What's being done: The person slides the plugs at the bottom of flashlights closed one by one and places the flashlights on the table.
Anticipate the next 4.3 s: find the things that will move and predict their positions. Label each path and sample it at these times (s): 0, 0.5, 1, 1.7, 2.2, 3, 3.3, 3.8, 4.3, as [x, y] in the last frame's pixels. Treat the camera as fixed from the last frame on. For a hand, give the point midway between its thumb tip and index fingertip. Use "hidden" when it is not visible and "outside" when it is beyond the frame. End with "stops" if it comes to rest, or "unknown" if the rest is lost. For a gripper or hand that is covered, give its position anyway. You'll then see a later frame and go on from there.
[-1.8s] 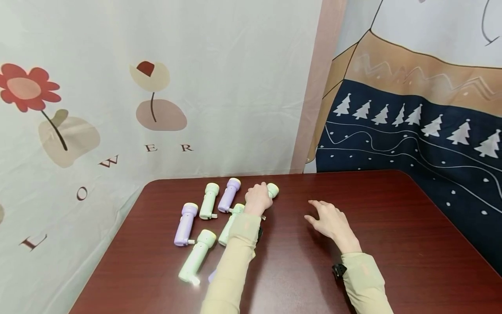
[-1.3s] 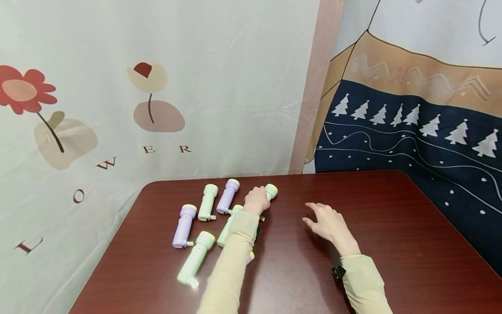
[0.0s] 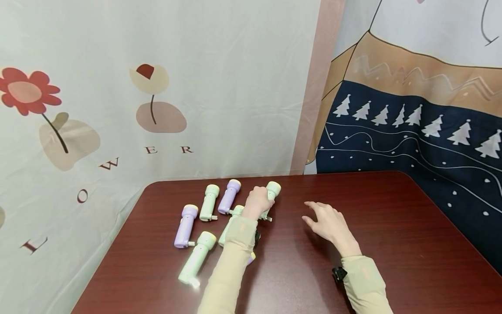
light green flashlight: [268, 200] [272, 202] [273, 204] [275, 203] [277, 203] stops
left hand: [263, 202] [267, 203] [268, 204] [269, 202] [271, 201] [273, 203] stops
right hand: [298, 210] [296, 211] [290, 215] [279, 219] [279, 219] [281, 218] stops

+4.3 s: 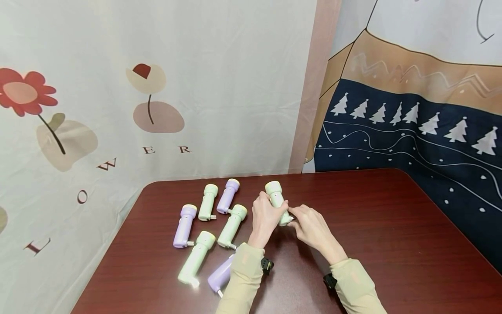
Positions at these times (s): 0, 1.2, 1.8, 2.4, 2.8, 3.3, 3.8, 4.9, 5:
light green flashlight: [278, 203] [278, 204] [278, 204] [279, 204] [279, 205] [279, 204] [279, 205] [306, 210] [312, 212]
left hand: [273, 203] [273, 203] [273, 203] [273, 204] [273, 204] [273, 204] [273, 205] [300, 207] [305, 207]
right hand: [282, 218] [282, 219] [281, 219] [280, 221] [280, 222] [280, 223] [281, 224] [336, 207] [342, 207]

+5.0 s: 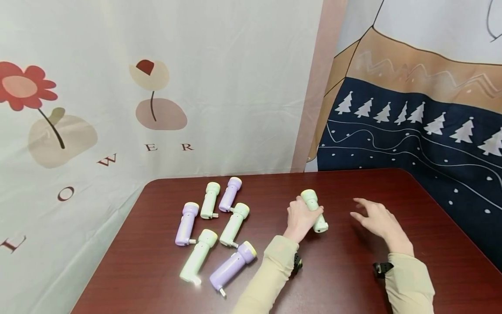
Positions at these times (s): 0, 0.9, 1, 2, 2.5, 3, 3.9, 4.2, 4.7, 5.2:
light green flashlight: [315, 211] [344, 219] stops
left hand: [308, 207] [336, 213] [336, 212] [326, 213] [307, 218] [273, 227] [232, 255] [233, 259] [236, 264] [234, 263]
right hand: [346, 207] [367, 208] [366, 208] [345, 208] [337, 213] stops

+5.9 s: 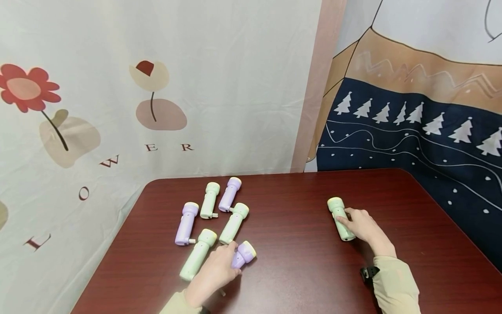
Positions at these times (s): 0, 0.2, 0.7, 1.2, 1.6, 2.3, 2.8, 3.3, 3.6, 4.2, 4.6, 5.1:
purple flashlight: [233, 265] [234, 265] [236, 264] [241, 259] [245, 254] [252, 248] [259, 240] [261, 232] [264, 225] [268, 216] [273, 210] [275, 208]
left hand: [232, 263] [232, 263] [234, 261] [238, 256] [241, 253] [248, 243] [253, 235] [256, 228] [258, 221] [261, 211] [264, 206] [266, 203]
right hand: [334, 215] [334, 215] [334, 215] [334, 215] [334, 214] [334, 215] [335, 215] [335, 212] [329, 212] [306, 213] [292, 217] [278, 226]

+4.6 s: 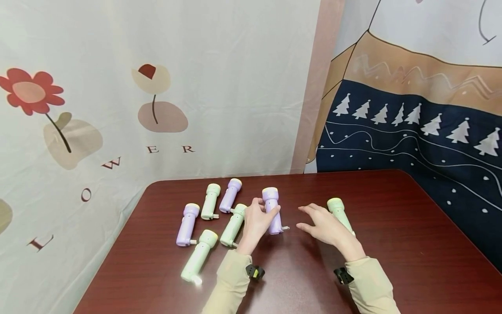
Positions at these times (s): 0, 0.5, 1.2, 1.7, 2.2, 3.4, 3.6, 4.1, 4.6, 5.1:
right hand: [292, 217] [279, 226] stops

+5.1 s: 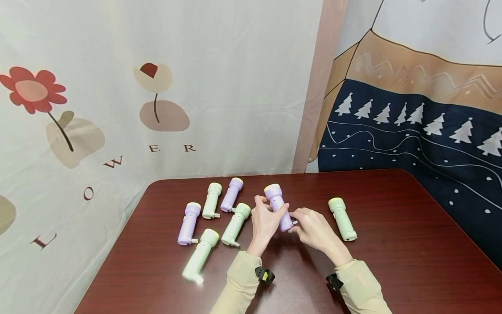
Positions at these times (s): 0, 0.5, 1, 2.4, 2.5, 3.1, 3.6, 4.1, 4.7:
purple flashlight: [279, 208] [279, 207] [280, 209] [280, 208] [280, 208] [280, 208] [281, 207] [283, 213] [302, 222]
left hand: [271, 204] [271, 204] [271, 204] [272, 204] [272, 204] [273, 204] [273, 204] [275, 210] [295, 217]
right hand: [283, 224] [283, 225] [283, 226] [282, 227] [282, 227] [281, 226] [281, 225] [311, 208] [333, 214]

